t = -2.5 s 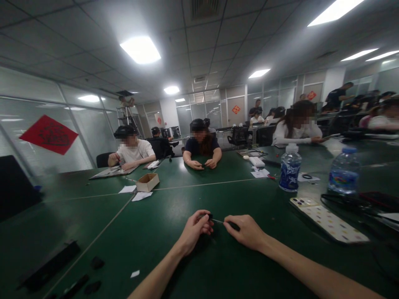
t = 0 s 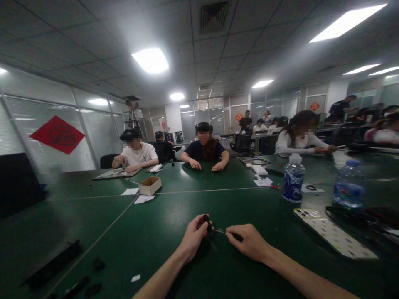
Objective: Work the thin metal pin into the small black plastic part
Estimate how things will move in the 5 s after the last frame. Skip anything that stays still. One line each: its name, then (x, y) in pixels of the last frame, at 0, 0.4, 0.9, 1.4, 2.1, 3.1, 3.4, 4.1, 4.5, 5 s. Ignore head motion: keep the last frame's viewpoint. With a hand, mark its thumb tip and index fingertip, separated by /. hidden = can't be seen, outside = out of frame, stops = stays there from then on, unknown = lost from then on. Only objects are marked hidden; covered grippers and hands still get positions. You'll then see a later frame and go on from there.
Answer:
thin metal pin tool with black handle: (228, 233) (229, 234) (229, 233) (229, 233) (228, 233) (229, 233) (229, 233) (232, 224) (228, 232) (228, 232)
right hand: (228, 233)/(225, 239) (228, 233)/(225, 237) (228, 233)/(225, 238) (227, 233)/(224, 235) (227, 234)/(225, 238) (226, 234)/(225, 237) (226, 234)/(224, 237) (230, 226)/(224, 226) (228, 231)/(224, 234) (227, 233)/(225, 236)

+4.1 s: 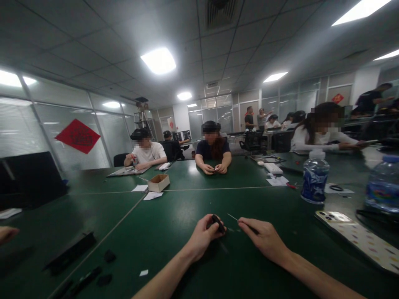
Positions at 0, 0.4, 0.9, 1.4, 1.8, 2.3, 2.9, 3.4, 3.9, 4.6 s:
thin metal pin tool with black handle: (243, 223) (239, 232) stops
left hand: (220, 222)/(221, 221) (216, 218)/(217, 214) (220, 222)/(221, 219) (219, 221)/(220, 219) (219, 220)/(220, 219) (218, 219)/(219, 216) (219, 221)/(220, 216) (219, 221)/(220, 216) (220, 223)/(222, 219) (216, 219)/(219, 215)
right hand: (241, 226)/(234, 225) (239, 231)/(235, 235) stops

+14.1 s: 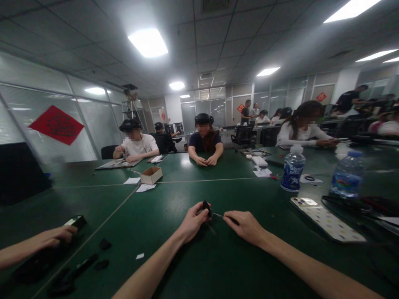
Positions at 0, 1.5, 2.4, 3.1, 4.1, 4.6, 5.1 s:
thin metal pin tool with black handle: (226, 218) (231, 207) (225, 217) (227, 213) (225, 218) stops
left hand: (210, 210)/(210, 205) (213, 215)/(214, 212) (208, 209)/(209, 206) (210, 211)/(212, 209) (211, 211)/(212, 211) (212, 213)/(209, 211) (210, 211)/(209, 209)
right hand: (225, 219)/(222, 219) (229, 209)/(223, 208) (224, 219)/(222, 222) (225, 215)/(221, 215) stops

